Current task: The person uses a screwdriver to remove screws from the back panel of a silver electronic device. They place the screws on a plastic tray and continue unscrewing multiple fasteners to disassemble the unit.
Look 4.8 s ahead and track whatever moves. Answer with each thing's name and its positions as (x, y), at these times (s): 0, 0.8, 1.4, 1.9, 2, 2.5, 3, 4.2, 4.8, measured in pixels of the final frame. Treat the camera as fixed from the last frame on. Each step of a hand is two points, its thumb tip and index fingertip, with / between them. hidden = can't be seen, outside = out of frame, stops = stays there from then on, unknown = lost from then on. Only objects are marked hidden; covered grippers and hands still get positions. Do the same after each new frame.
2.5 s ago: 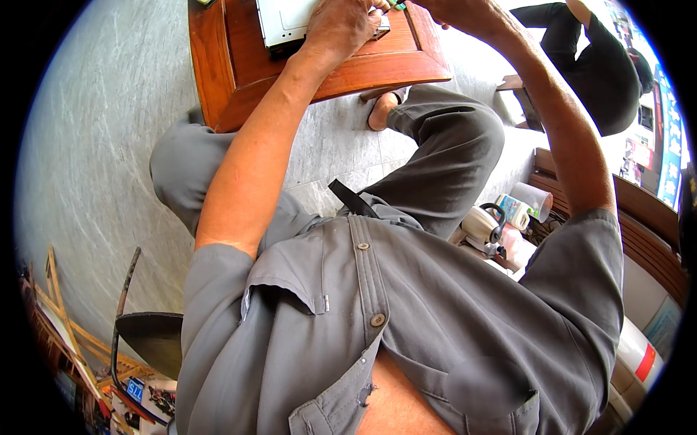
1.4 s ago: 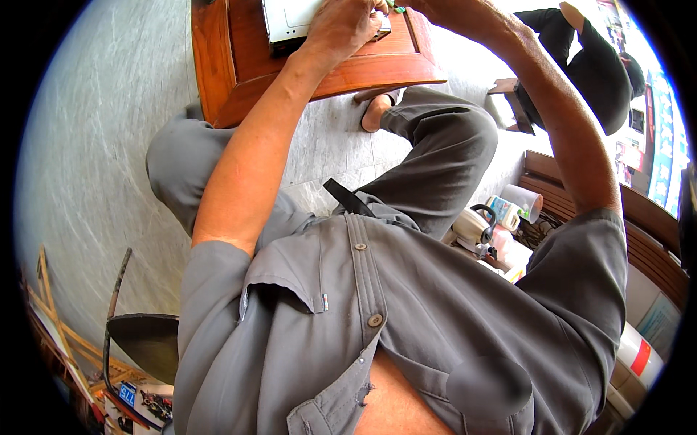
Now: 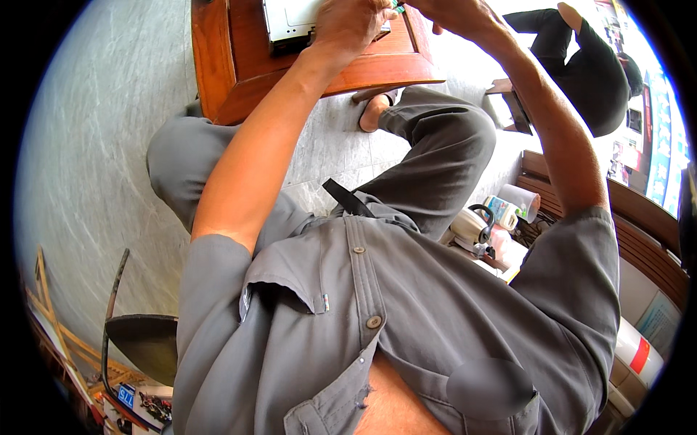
dark-handled screwdriver: hidden hidden (404, 3) outside outside outside (404, 1) (398, 9) (396, 3)
left hand: (388, 15)/(383, 13) (386, 17)/(384, 14) (387, 17)/(385, 13) (387, 17)/(383, 13) (388, 18)/(385, 13) (373, 31)/(373, 13) (375, 31)/(375, 17) (375, 25)/(377, 8) (376, 18)/(378, 10)
right hand: outside/(421, 0) outside/(419, 1) outside outside (413, 3)/outside outside outside outside outside

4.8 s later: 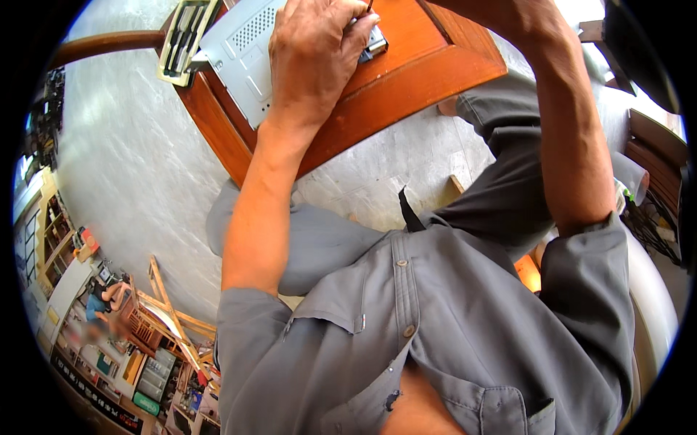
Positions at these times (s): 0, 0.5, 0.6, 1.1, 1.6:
dark-handled screwdriver: (370, 4) (392, 10) (396, 12) (417, 19) (436, 31)
left hand: (378, 17)/(372, 5) (311, 11)/(317, 8) (312, 20)/(319, 16) (335, 38)/(318, 3) (355, 46)/(343, 15)

